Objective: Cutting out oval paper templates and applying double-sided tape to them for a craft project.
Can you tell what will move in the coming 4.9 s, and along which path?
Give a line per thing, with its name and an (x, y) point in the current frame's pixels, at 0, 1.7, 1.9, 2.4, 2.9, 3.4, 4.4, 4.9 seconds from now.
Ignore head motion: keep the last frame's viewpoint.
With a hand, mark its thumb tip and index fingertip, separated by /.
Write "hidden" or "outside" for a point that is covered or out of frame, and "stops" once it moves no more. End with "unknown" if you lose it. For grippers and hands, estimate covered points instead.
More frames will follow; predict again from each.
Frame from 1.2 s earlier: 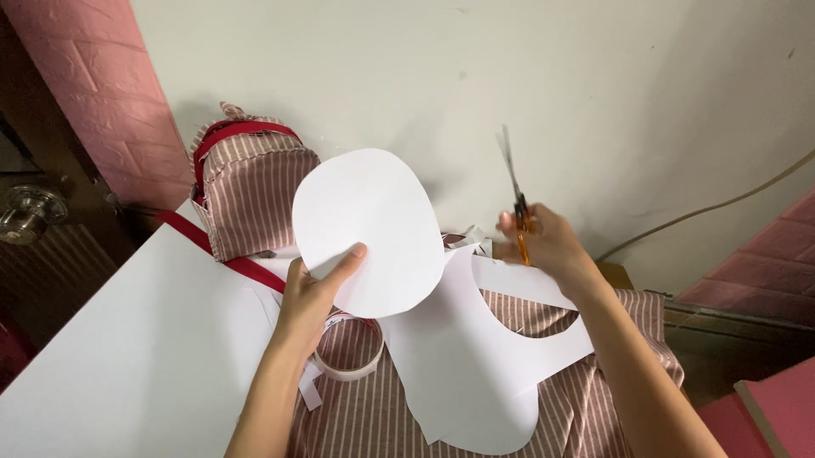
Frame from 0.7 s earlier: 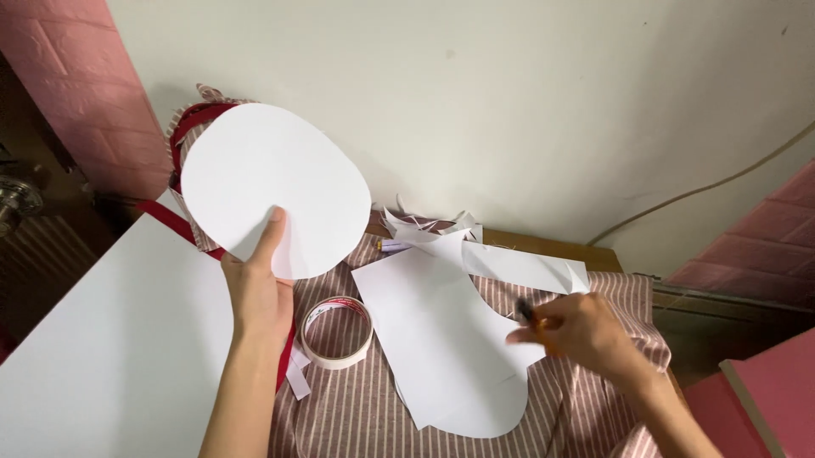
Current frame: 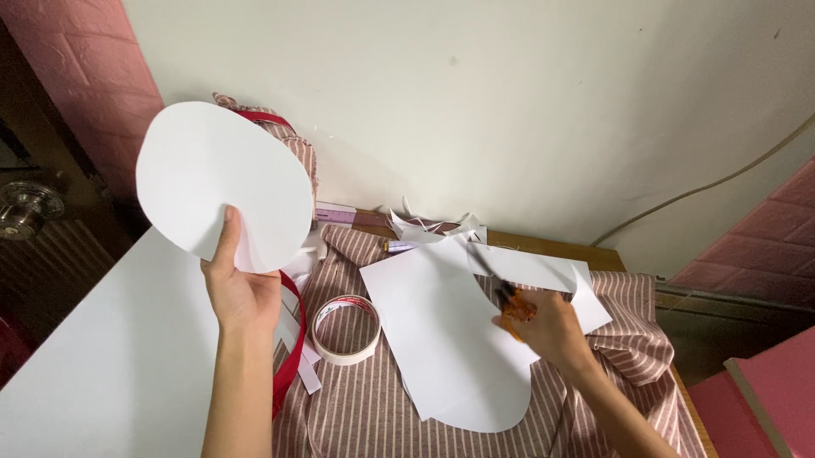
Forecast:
white oval paper template: (224, 186) hidden outside (37, 378) (209, 370) (109, 380) (446, 273) (531, 243)
orange-handled scissors: (506, 293) (188, 356) (175, 367) (352, 344) (565, 340) (542, 323) (578, 312) (578, 312)
white paper sheet with oval cutout: (446, 324) (56, 384) (102, 389) (214, 361) stops
left hand: (227, 204)/(225, 201) outside outside (25, 401)/outside (232, 408)/(152, 438) (108, 433)/(131, 396) (445, 288)/(429, 288) (384, 250)/(387, 270)
right hand: (493, 327)/(510, 318) (156, 394)/(160, 397) (148, 418)/(138, 415) (322, 343)/(319, 350) (562, 358)/(571, 346) (557, 317)/(560, 313) (494, 301)/(489, 288) (547, 288)/(551, 265)

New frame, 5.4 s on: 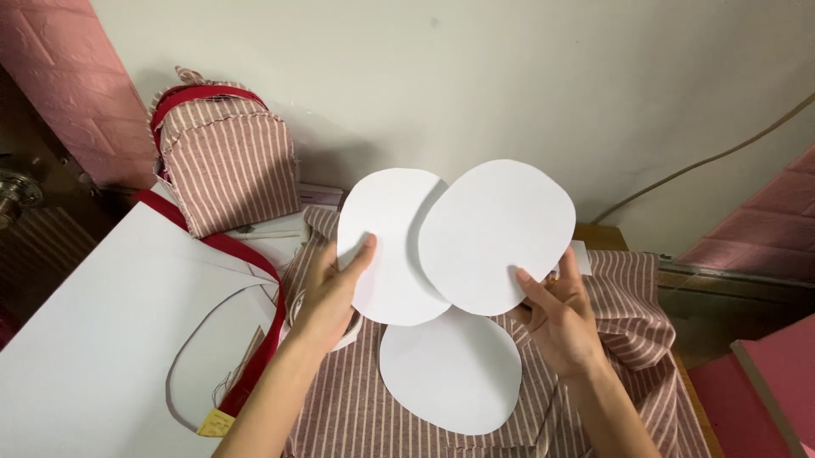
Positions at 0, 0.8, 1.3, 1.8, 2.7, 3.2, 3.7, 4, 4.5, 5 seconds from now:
white oval paper template: (495, 237) (482, 312) (508, 299) (546, 256) (479, 278) (454, 325) (440, 349) stops
white oval paper template: (388, 247) (245, 201) (412, 284) (432, 279) (417, 300) (457, 387) stops
roll of double-sided tape: (326, 323) (326, 323) (326, 323) (326, 323) (330, 316) (333, 312) (440, 268) (445, 283) (365, 277) (363, 230)
left hand: (367, 237)/(367, 239) (217, 191)/(238, 191) (383, 274)/(372, 236) (400, 283)/(386, 235) (390, 265)/(392, 247) (338, 368)/(320, 349) (454, 305)/(440, 303) (452, 309)/(440, 307) (384, 275)/(374, 278) (389, 270)/(390, 275)
right hand: (524, 270)/(544, 224) (485, 293)/(491, 266) (522, 281)/(537, 245) (588, 260)/(589, 240) (535, 272)/(536, 258) (513, 289)/(518, 269) (458, 311)/(473, 272) (492, 294)/(495, 285) (473, 283)/(475, 278) (432, 280)/(446, 238)

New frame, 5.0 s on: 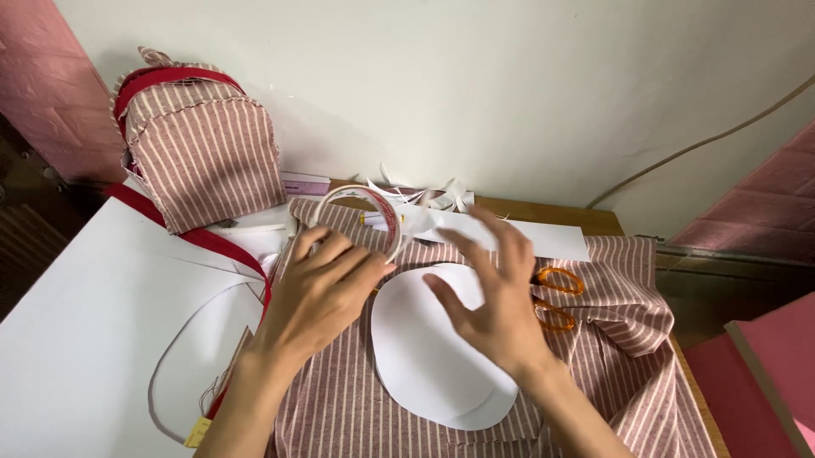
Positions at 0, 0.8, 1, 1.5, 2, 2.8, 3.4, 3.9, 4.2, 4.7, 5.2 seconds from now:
white oval paper template: (433, 343) (433, 343) (433, 343) (433, 343) (433, 343) (446, 335) (443, 276) (427, 321) (428, 321) (437, 328) (431, 308)
roll of double-sided tape: (355, 225) (388, 245) (394, 244) (320, 217) (316, 274) stops
strip of white tape: hidden hidden hidden (478, 265) (457, 280) (516, 248) (422, 304) (432, 274) (439, 285) (441, 279) (442, 267)
left hand: (385, 267)/(386, 272) (421, 283)/(407, 292) (422, 291)/(416, 295) (358, 251)/(340, 244) (393, 295)/(364, 299) (403, 294)/(383, 302) (391, 262)/(404, 238) (393, 259)/(422, 260) (379, 259)/(405, 282) (434, 291)/(425, 292) (412, 268)/(403, 297)
right hand: (431, 276)/(445, 232) (442, 280)/(430, 291) (438, 290)/(431, 295) (483, 249)/(481, 227) (451, 281)/(476, 210) (519, 230)/(517, 223) (427, 280)/(425, 275) (442, 293)/(434, 266) (456, 284)/(449, 263) (454, 277)/(468, 250) (471, 266)/(489, 233)

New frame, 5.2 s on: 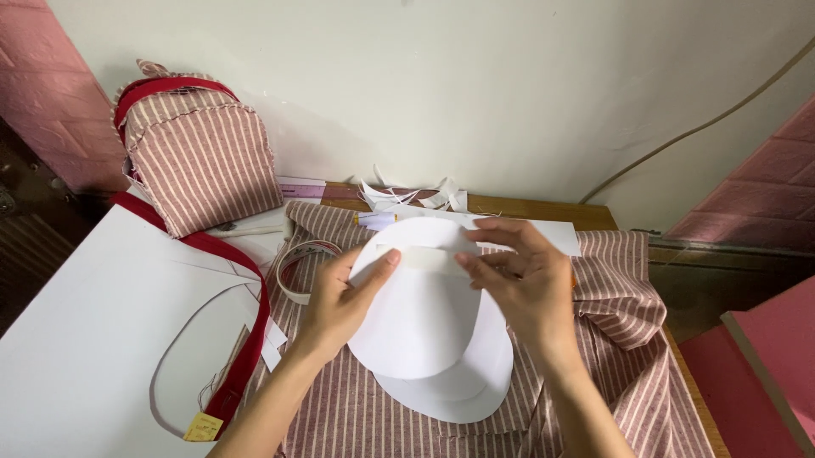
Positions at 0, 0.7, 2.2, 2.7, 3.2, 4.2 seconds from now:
white oval paper template: (415, 299) (435, 300) (426, 344) stops
roll of double-sided tape: (308, 271) hidden (359, 226) (363, 230) (374, 234) (385, 239)
strip of white tape: (429, 261) (436, 254) (424, 298) stops
strip of white tape: hidden hidden (424, 256) (427, 253) (437, 251) (461, 247)
left hand: (399, 263)/(392, 291) (358, 234)/(370, 247) (380, 270)/(379, 265) (384, 258)/(383, 262) (390, 266)/(393, 267) (411, 278)/(410, 279)
right hand: (457, 260)/(475, 227) (465, 259)/(468, 237) (463, 257)/(454, 220) (414, 280)/(431, 276) (419, 288)/(422, 270) (438, 275)/(418, 286)

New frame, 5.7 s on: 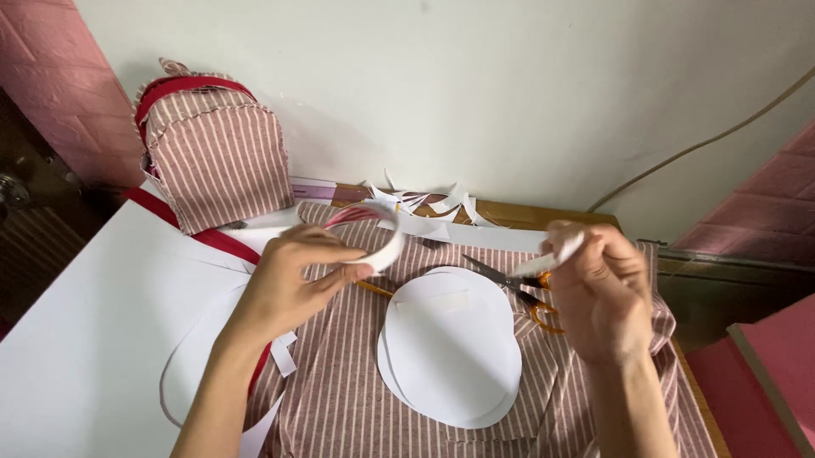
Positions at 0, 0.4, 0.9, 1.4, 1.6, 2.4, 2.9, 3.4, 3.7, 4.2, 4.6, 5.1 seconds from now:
white oval paper template: (451, 346) (451, 346) (451, 346) (451, 346) (451, 346) (451, 346) (451, 346) (451, 346) (454, 335) (478, 220) (510, 206) (499, 247)
roll of double-sided tape: (363, 238) (321, 275) stops
strip of white tape: (436, 303) (436, 303) (436, 303) (436, 303) (436, 303) (436, 303) (436, 303) (436, 303) (428, 293) (460, 170) (484, 191) (469, 240)
strip of white tape: (548, 258) (476, 231) (445, 267) (441, 281) (456, 299) (463, 376) (461, 374) (452, 380) (458, 359) (478, 264) (478, 290) (477, 324)
left hand: (368, 272)/(370, 265) (408, 290)/(401, 259) (418, 287)/(418, 303) (409, 306)/(412, 305) (419, 315)/(416, 313) (426, 390)/(411, 390) (395, 394)/(409, 402) (410, 379)/(368, 345) (410, 348)/(371, 336) (440, 266)/(440, 246) (446, 278)/(443, 246) (422, 241)/(428, 248)
right hand: (590, 239)/(564, 244) (573, 235)/(505, 204) (545, 255)/(491, 261) (528, 264)/(510, 249) (498, 290)/(493, 280) (493, 367)/(492, 368) (486, 363)/(490, 368) (485, 368)/(513, 354) (491, 331)/(513, 334) (531, 245)/(546, 221) (490, 244)/(538, 211) (507, 246)/(531, 219)

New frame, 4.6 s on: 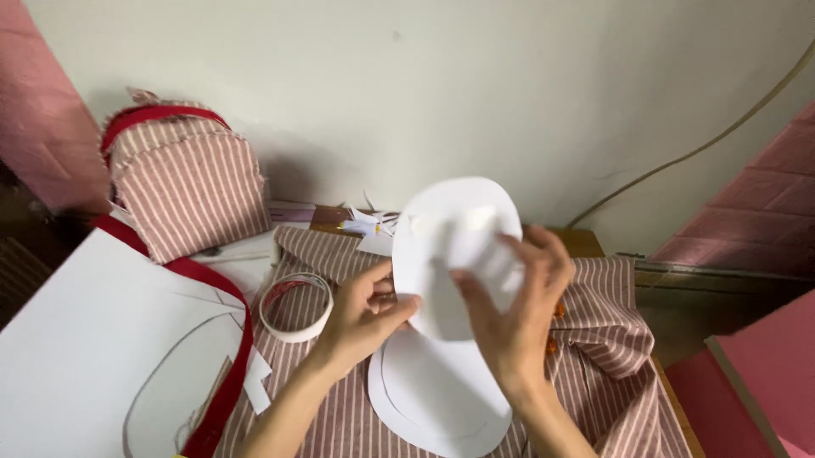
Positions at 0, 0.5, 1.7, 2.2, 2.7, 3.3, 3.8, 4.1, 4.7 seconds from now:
white oval paper template: (456, 258) (444, 307) (482, 277) (484, 275) (483, 273) (473, 275) (485, 272) (484, 270) (483, 263)
strip of white tape: (452, 220) (437, 272) hidden hidden hidden hidden hidden hidden hidden
strip of white tape: (452, 318) (452, 353) hidden hidden hidden hidden hidden hidden hidden
left hand: (421, 305)/(418, 271) (394, 269)/(402, 274) (427, 307)/(447, 284) (435, 310)/(448, 295) (437, 314)/(448, 296) (428, 311)/(439, 291) (429, 310)/(437, 293) (426, 313)/(435, 294) (428, 306)/(435, 286)
right hand: (463, 270)/(508, 237) (479, 272)/(502, 244) (442, 302)/(441, 307) (444, 302)/(442, 307) (446, 302)/(445, 307) (444, 301)/(437, 305) (441, 301)/(437, 301) (443, 303)/(438, 307) (445, 301)/(447, 290)

